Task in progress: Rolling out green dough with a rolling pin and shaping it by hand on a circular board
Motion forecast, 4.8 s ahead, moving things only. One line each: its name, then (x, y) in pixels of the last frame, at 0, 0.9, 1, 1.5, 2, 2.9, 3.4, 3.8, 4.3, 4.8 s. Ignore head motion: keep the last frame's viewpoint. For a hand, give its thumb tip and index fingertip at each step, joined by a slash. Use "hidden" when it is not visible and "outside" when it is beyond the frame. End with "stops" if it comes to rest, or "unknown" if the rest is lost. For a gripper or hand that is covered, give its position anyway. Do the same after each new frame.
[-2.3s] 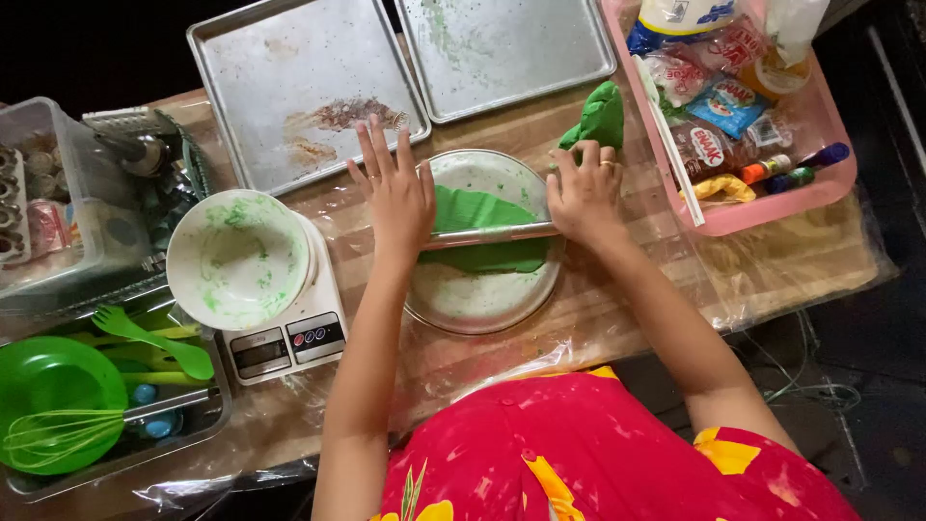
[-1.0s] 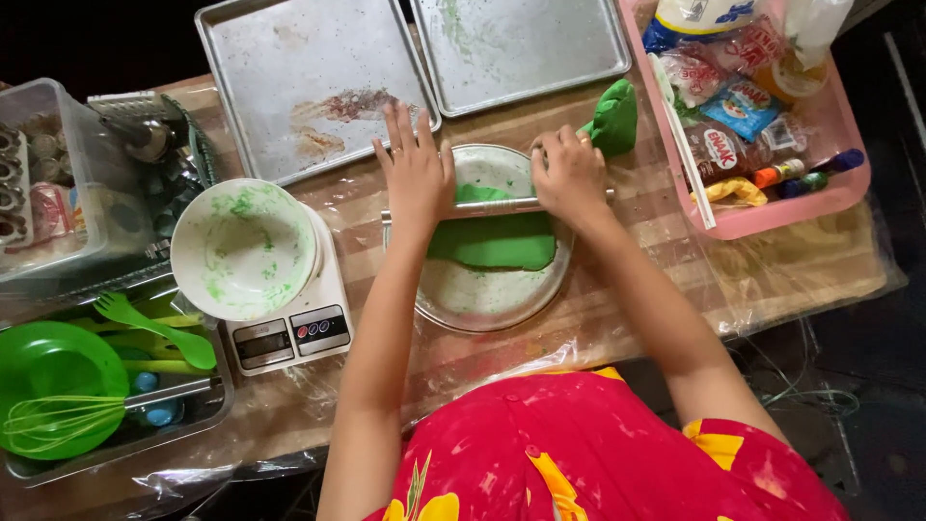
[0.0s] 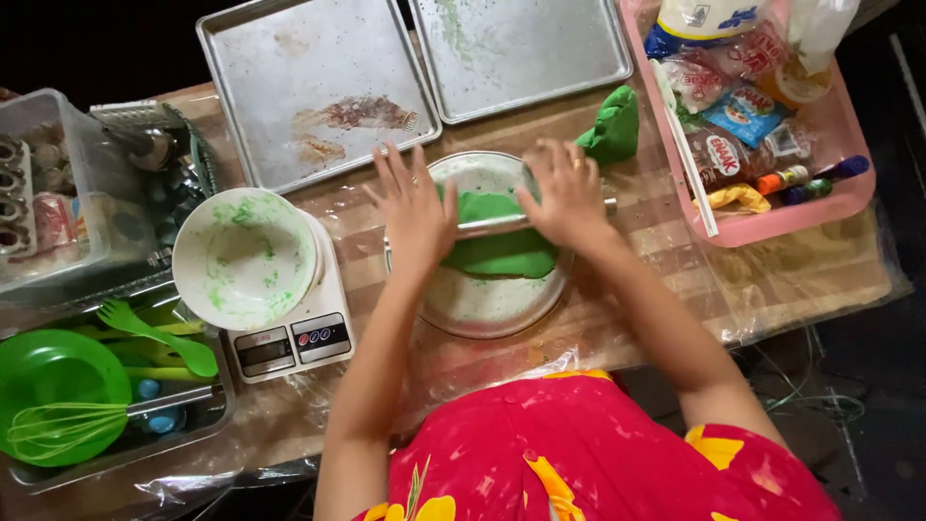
metal rolling pin: (501, 224) (503, 252) (503, 248) (505, 228) (501, 221) (506, 217) (509, 200) (508, 192) (509, 228) (509, 267)
left hand: (452, 179)/(419, 148) (456, 231)/(443, 191) (455, 226)/(443, 182) (459, 179)/(439, 135) (450, 152)/(428, 118) (456, 182)/(440, 152) (450, 145)/(434, 150) (439, 137)/(436, 125) (468, 223)/(448, 187) (473, 292)/(461, 264)
right hand: (518, 187)/(526, 161) (558, 213)/(554, 187) (561, 205)/(556, 184) (565, 170)/(562, 151) (567, 152)/(557, 133) (536, 182)/(537, 175) (542, 144)/(545, 155) (537, 131)/(548, 145) (525, 218)/(538, 183) (578, 277)/(566, 253)

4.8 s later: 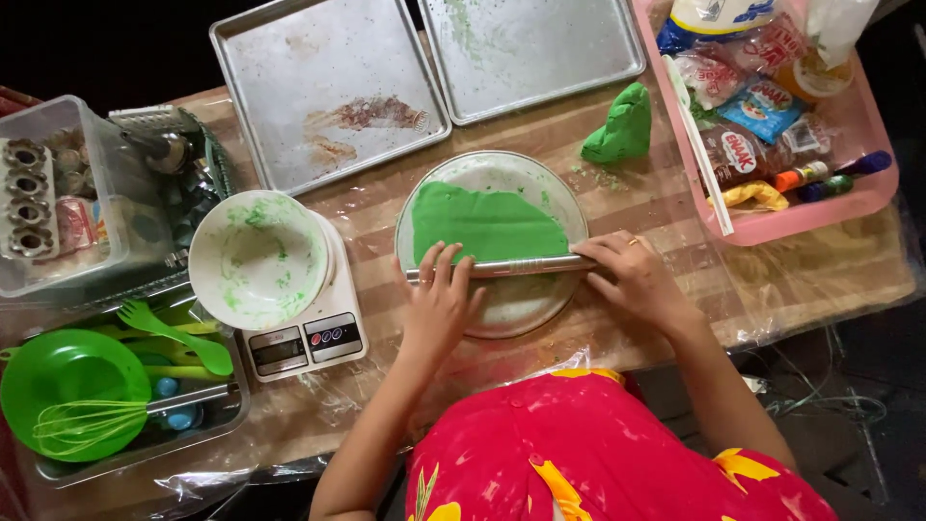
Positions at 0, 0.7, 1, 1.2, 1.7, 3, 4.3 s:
metal rolling pin: (518, 266) (523, 270) (517, 258) (514, 247) (523, 239) (786, 77) (727, 149)
left hand: (482, 290)/(470, 263) (479, 238)/(452, 202) (470, 204)/(437, 165) (454, 177)/(422, 142) (467, 194)/(452, 154) (534, 219)/(518, 175) (501, 314)/(494, 253)
right hand: (588, 276)/(576, 252) (578, 234)/(586, 220) (587, 209)/(589, 193) (590, 193)/(591, 178) (585, 191)/(582, 186) (792, 157)/(750, 175) (538, 189)/(543, 159)

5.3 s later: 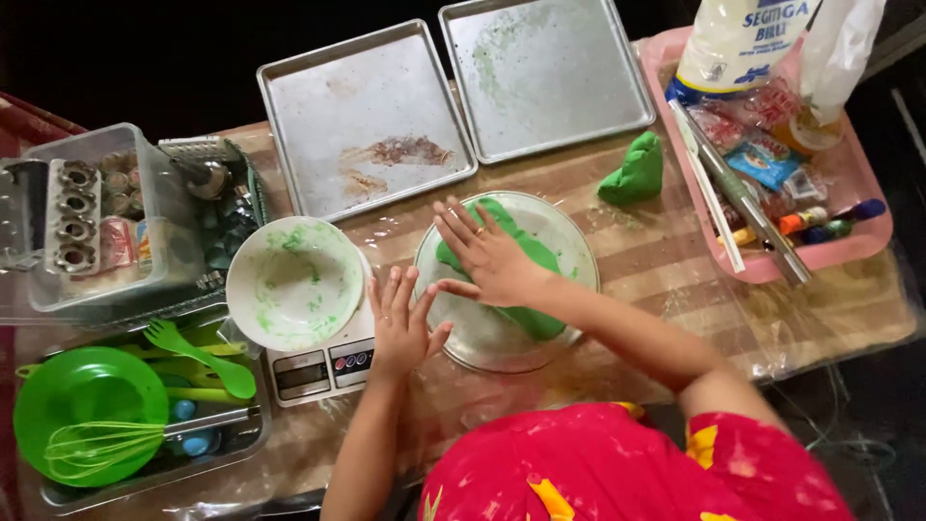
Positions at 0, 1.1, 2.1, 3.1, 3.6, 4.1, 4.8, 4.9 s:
left hand: (454, 326)/(435, 285) (442, 329)/(420, 287) (438, 329)/(413, 287) (462, 314)/(449, 278) (483, 336)/(485, 319) (490, 346)/(493, 329) (487, 331)/(492, 313) (491, 329)/(499, 313)
right hand: (435, 289)/(434, 221) (481, 266)/(479, 187) (489, 314)/(484, 244) (489, 335)/(481, 285) (485, 382)/(473, 364) (492, 373)/(488, 368) (496, 368)/(490, 364) (498, 367)/(492, 365)

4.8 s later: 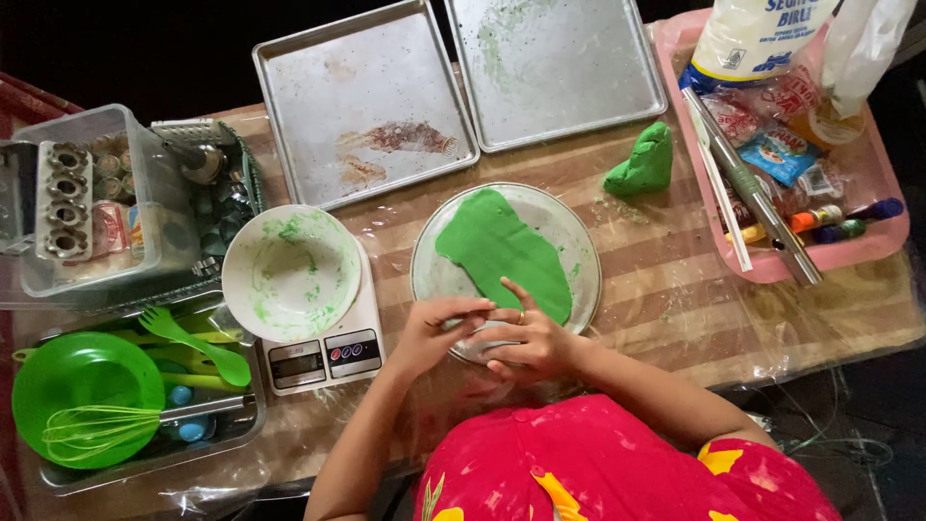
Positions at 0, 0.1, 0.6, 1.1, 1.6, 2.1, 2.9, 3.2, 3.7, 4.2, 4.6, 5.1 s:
left hand: (482, 325)/(488, 307) (486, 323)/(495, 307) (484, 317)/(494, 304) (485, 318)/(493, 307) (474, 310)/(457, 302) (481, 319)/(477, 298) (478, 318)/(469, 315) (456, 292)/(464, 285) (457, 292)/(459, 295) (471, 321)/(466, 301) (481, 326)/(481, 313) (495, 339)/(508, 338)
right hand: (490, 363)/(484, 359) (491, 363)/(485, 360) (489, 360)/(484, 357) (491, 359)/(485, 356) (495, 353)/(490, 350) (494, 354)/(491, 351) (497, 354)/(494, 349) (496, 356)/(495, 353) (497, 352)/(493, 349) (497, 353)/(496, 350) (495, 356)/(514, 358) (485, 377)/(509, 373)

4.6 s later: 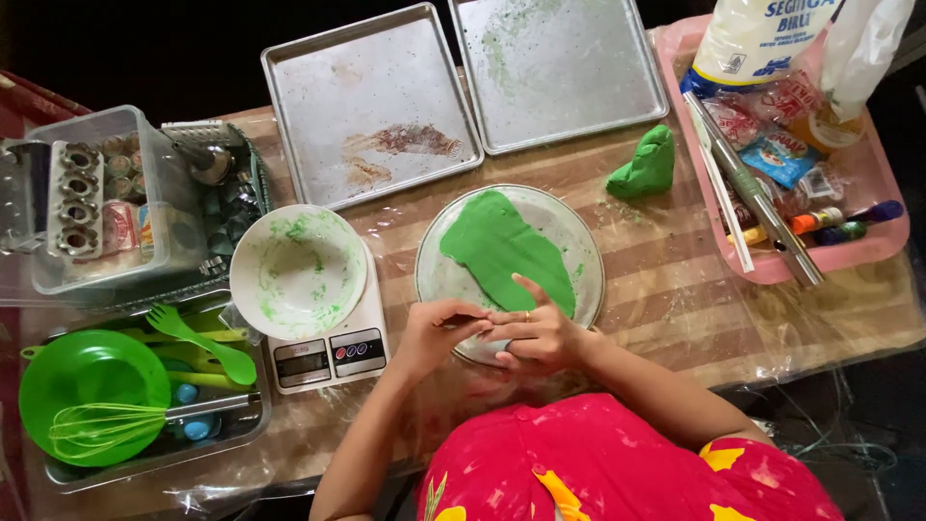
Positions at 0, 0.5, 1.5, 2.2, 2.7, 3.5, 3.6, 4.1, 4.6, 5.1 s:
left hand: (485, 326)/(485, 313) (499, 339)/(512, 338) (491, 328)/(481, 311) (478, 310)/(464, 306) (492, 332)/(502, 309) (486, 321)/(468, 315) (483, 325)/(473, 306) (490, 329)/(483, 314) (485, 336)/(504, 324) (482, 329)/(483, 318)
right hand: (499, 355)/(518, 358) (489, 376)/(513, 372) (490, 368)/(511, 365) (495, 357)/(512, 360) (499, 359)/(511, 357) (508, 348)/(505, 358) (506, 340)/(494, 342) (493, 351)/(484, 330) (500, 356)/(486, 340) (506, 350)/(477, 325)

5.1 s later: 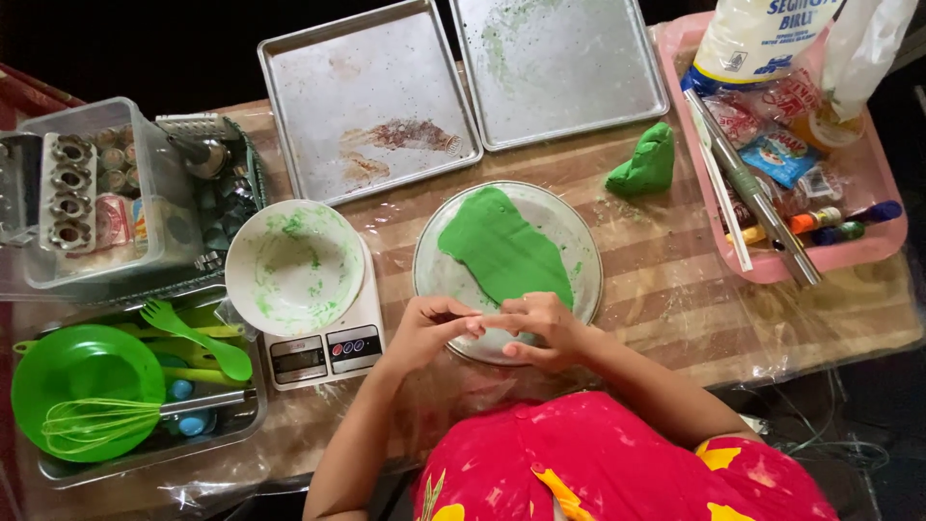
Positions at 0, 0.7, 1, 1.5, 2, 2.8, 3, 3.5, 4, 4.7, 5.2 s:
small metal cookie cutter: hidden hidden hidden hidden hidden (190, 161) (199, 151) (250, 151) (517, 301) (539, 318) (539, 317)
left hand: (481, 326)/(482, 316) (470, 308)/(483, 307) (411, 343)/(427, 308) (195, 230)/(209, 216) (210, 205)/(212, 203) (187, 181)/(178, 157) (186, 164)/(183, 139) (247, 173)/(233, 137) (511, 320)/(509, 289) (524, 329)/(520, 312) (524, 328)/(524, 311)
right hand: (505, 348)/(476, 323) (572, 296)/(576, 197) (467, 296)/(472, 226) (472, 307)/(459, 241) (470, 304)/(458, 243) (467, 302)/(456, 243) (467, 301)/(456, 242) (471, 299)/(457, 247) (521, 321)/(527, 290) (547, 333)/(548, 303) (551, 327)/(551, 304)

